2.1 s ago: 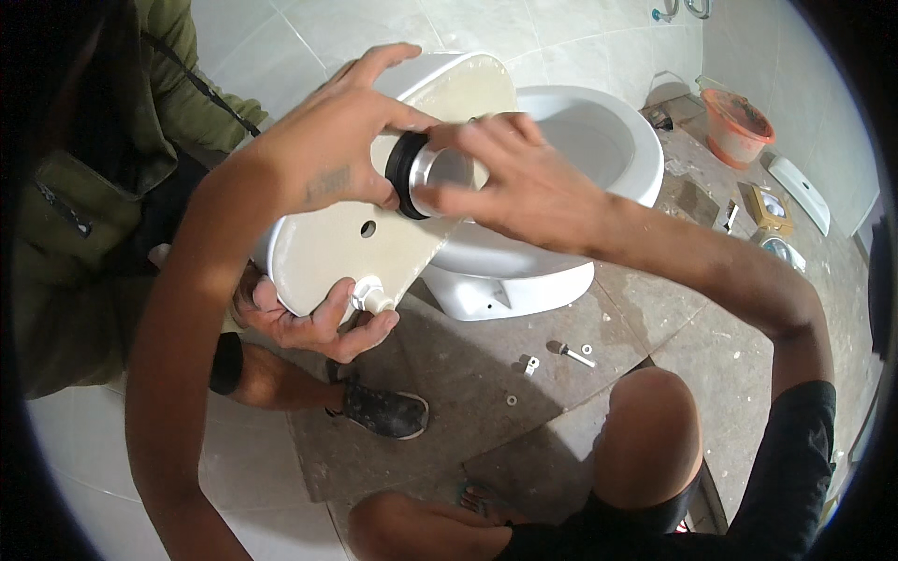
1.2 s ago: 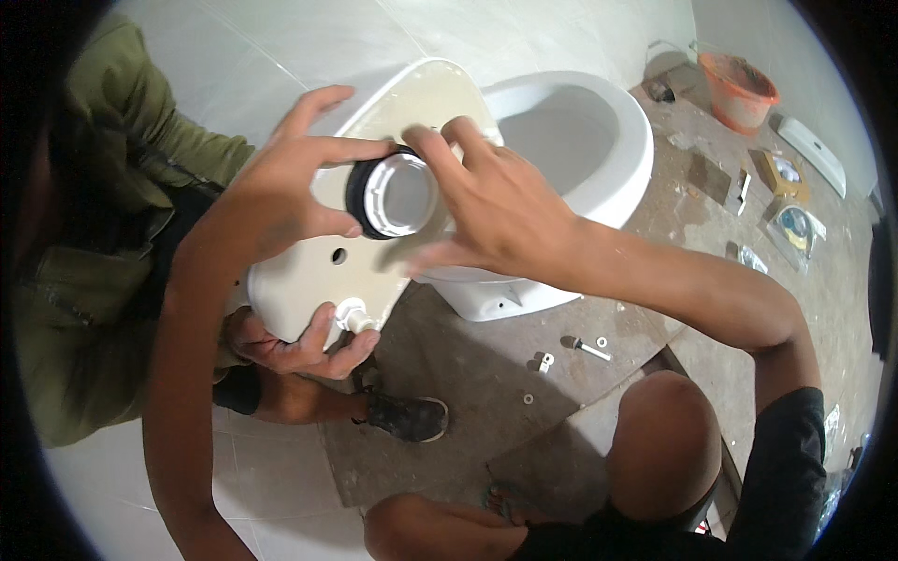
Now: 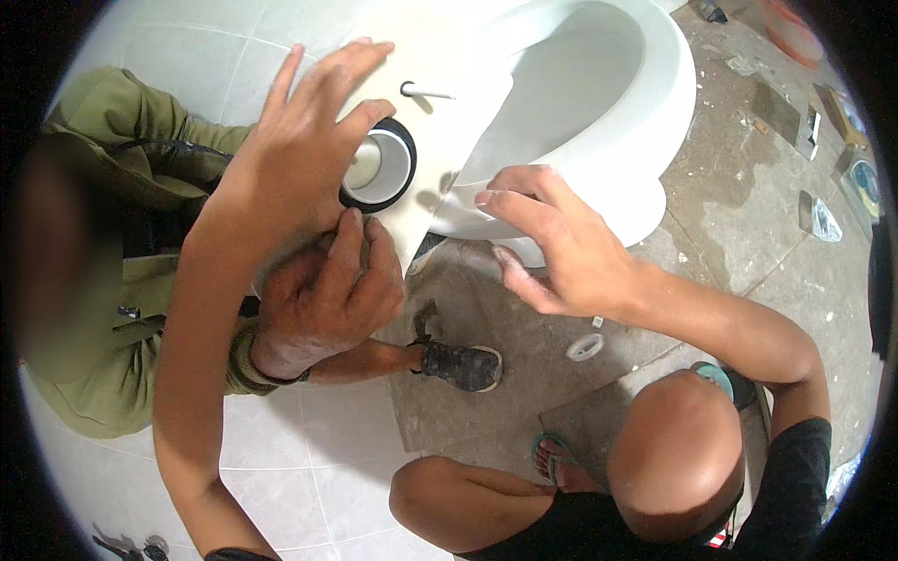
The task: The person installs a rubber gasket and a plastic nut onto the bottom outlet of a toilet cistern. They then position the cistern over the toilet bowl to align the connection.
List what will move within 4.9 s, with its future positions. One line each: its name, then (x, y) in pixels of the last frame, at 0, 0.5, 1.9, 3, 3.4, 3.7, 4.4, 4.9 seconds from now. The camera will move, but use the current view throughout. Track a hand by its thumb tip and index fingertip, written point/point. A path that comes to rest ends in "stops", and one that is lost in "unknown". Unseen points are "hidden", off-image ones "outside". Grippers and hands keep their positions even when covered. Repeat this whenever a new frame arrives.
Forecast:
white ceramic toilet cistern: (376, 154) (378, 157) (375, 182) (367, 171) stops
black rubber gasket: (375, 165) (368, 174) (479, 412) (426, 406) stops
white ribbed plastic nut: hidden hidden hidden (648, 410) (651, 408) (634, 240) (397, 174) (590, 274)
thin white plastic washer ring: (585, 346) (585, 346) hidden (594, 447) (609, 386) (565, 400) (508, 388) (369, 173)
left hand: (343, 179)/(383, 104) (360, 204)/(418, 112) (386, 174)/(374, 137) (548, 414)/(552, 415) (589, 384)/(595, 373) (546, 388)/(552, 370) (503, 393)/(516, 374) (567, 451)/(577, 426)
right hand: (510, 253)/(465, 196) (508, 246)/(481, 179) (495, 397)/(488, 385) (655, 426)/(638, 408) (644, 410)/(623, 388) (641, 293)/(631, 206) (436, 214)/(389, 134) (599, 343)/(577, 214)

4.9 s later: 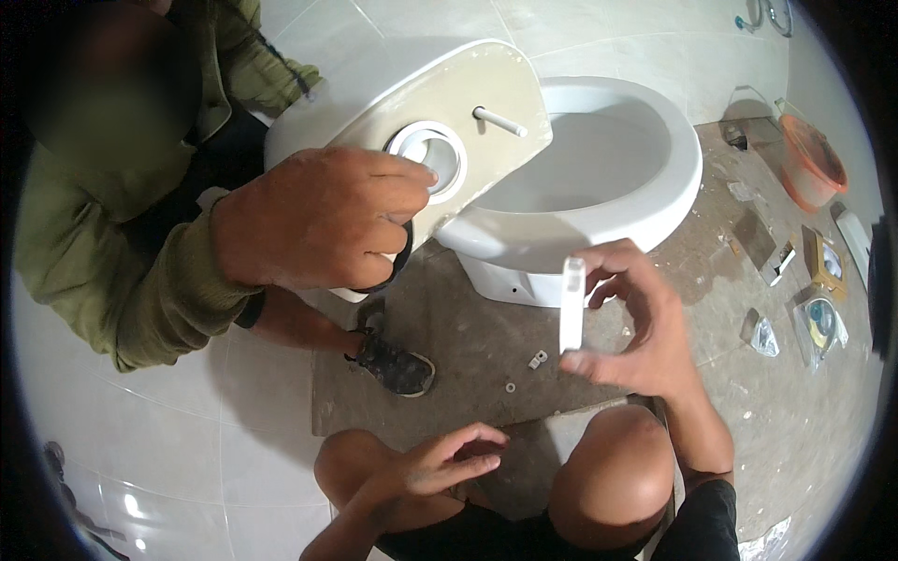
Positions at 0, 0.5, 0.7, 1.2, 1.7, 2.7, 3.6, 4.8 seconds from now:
white ribbed plastic nut: (574, 306) (526, 368) (528, 381) (529, 391) (450, 267) (428, 171) (438, 164) (436, 162)
left hand: (493, 462)/(504, 444) (466, 483)/(476, 444) (475, 485)/(484, 447) (487, 475)/(489, 442) (391, 226)/(356, 149) (378, 202)/(392, 139) (397, 179)/(403, 143) (396, 206)/(387, 127)
right hand: (565, 360)/(578, 260) (534, 406)/(520, 334) (535, 416)/(516, 347) (541, 432)/(504, 365) (461, 287)/(473, 187) (435, 214)/(443, 130) (423, 200)/(457, 136) (437, 201)/(462, 133)

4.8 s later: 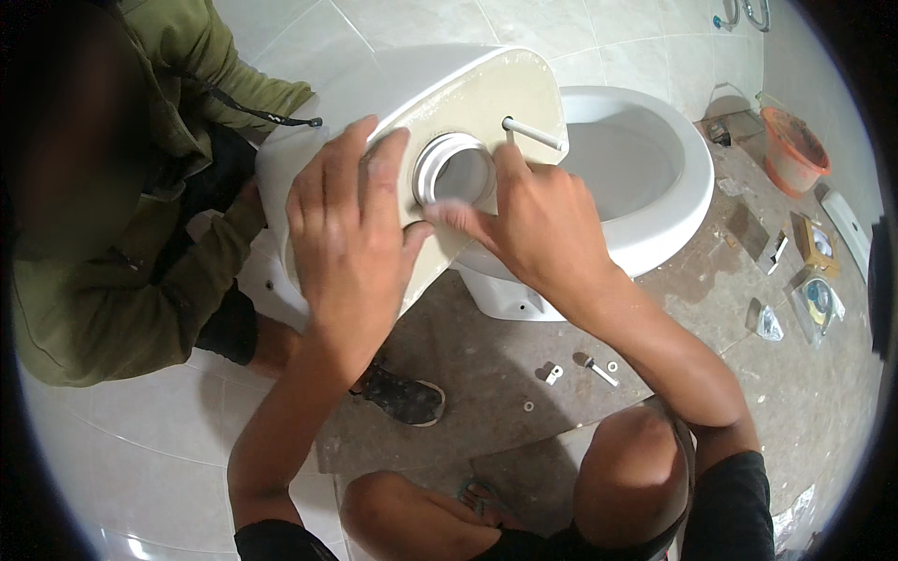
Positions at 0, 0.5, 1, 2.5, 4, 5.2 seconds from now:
white ceramic toilet cistern: (410, 165) (394, 182) (390, 180) (388, 173) (384, 162) (398, 158)
white ribbed plastic nut: (460, 177) (472, 169) (490, 162) (498, 161) (463, 171) (454, 174)
left hand: (415, 227)/(413, 137) (366, 203)/(320, 151) (375, 200)/(323, 162) (382, 215)/(327, 168) (436, 262)/(414, 192) (420, 248)/(408, 181)
right hand: (463, 220)/(490, 144) (492, 221)/(532, 183) (513, 245)/(531, 184) (485, 142)/(536, 180) (434, 194)/(516, 183) (471, 241)/(458, 110)

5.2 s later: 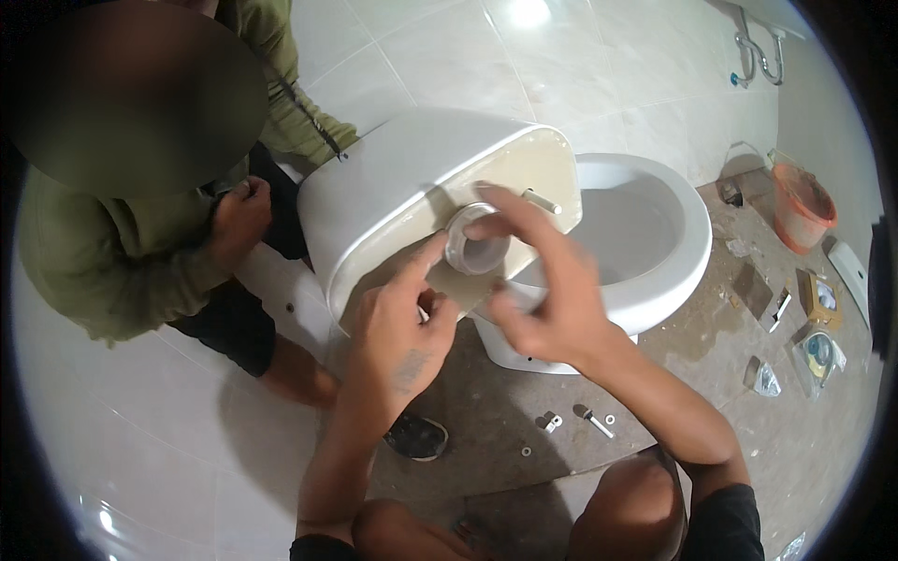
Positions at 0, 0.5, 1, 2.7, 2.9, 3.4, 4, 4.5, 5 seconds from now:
black rubber gasket: hidden (428, 280) (428, 280) (428, 280) (428, 280) (428, 280) (428, 280) (428, 280) (480, 267)
white ribbed plastic nut: (478, 240) (472, 241) (464, 246) (490, 395) (500, 397) (502, 379) (499, 352) (484, 358) (527, 364)
thin white plastic washer ring: hidden hidden hidden (474, 242) (479, 241) (479, 240) (471, 243) (561, 272) (545, 288)
left hand: (444, 298)/(439, 239) (444, 312)/(436, 275) (419, 318)/(424, 300) (495, 411)/(480, 398) (507, 419)/(481, 400) (499, 391)/(484, 378) (480, 360)/(481, 349) (449, 359)/(452, 341) (499, 341)/(485, 319)
right hand: (487, 296)/(487, 189) (511, 260)/(529, 168) (492, 285)/(502, 179) (461, 278)/(495, 189) (460, 267)/(486, 198) (457, 270)/(484, 195) (460, 274)/(471, 204) (535, 305)/(546, 241) (501, 248)/(509, 230)

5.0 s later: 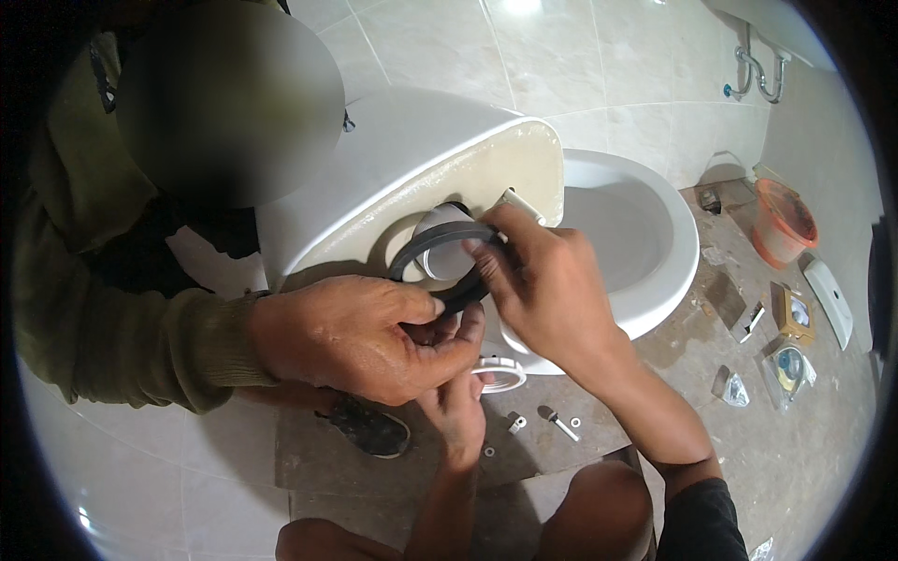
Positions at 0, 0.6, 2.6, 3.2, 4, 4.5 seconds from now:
black rubber gasket: (449, 269) (456, 249) (480, 259) (466, 246) (450, 241) (451, 242)
white ribbed plastic nut: (495, 373) (486, 347) hidden (484, 328) (471, 342) (480, 389)
thin white plastic washer ring: (524, 302) (503, 315) hidden (491, 283) (450, 249) (454, 245)
left hand: (465, 347)/(451, 323) (455, 321)/(463, 321) (459, 281)/(450, 281) (432, 294)/(445, 300) (420, 276)/(456, 296) (443, 314)/(436, 325)
right hand: (475, 253)/(487, 232) (497, 235)/(516, 226) (506, 293)/(520, 194) (501, 256)/(493, 234) (467, 254)/(482, 224) (439, 261)/(481, 213)

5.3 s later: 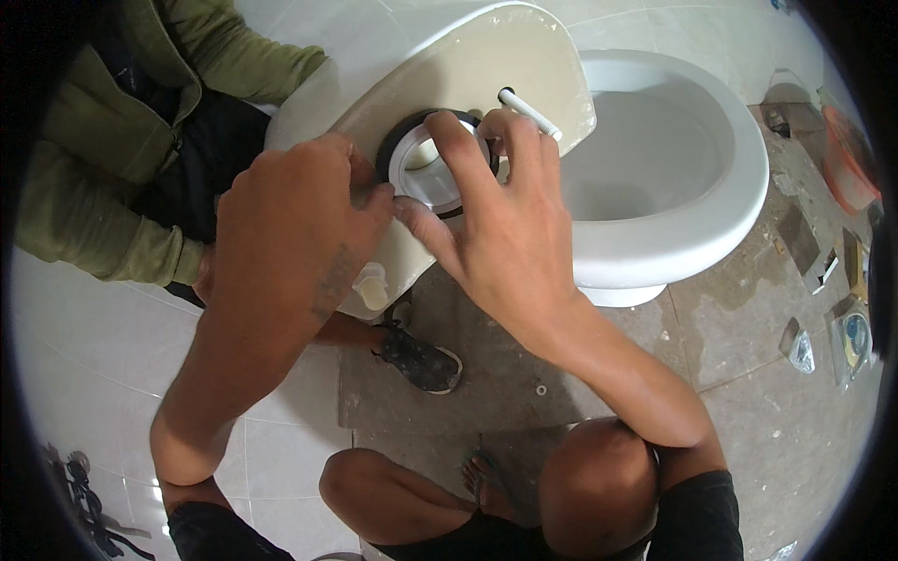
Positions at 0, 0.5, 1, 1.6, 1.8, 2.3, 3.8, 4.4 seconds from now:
white ribbed plastic nut: (431, 271) (401, 236) (403, 232) (407, 227) hidden hidden hidden hidden
left hand: (371, 184)/(348, 176) (389, 190)/(386, 194) (390, 192)/(370, 187) (392, 166)/(376, 159) (397, 164)/(377, 156) (393, 167)/(365, 158) (400, 148)/(392, 131) (419, 139)/(396, 110)
right hand: (426, 208)/(435, 129) (455, 169)/(452, 126) (475, 142)/(482, 131) (471, 134)/(468, 112) (477, 131)/(469, 109) (450, 122)/(454, 109) (471, 137)/(475, 112) (469, 126)/(473, 100)

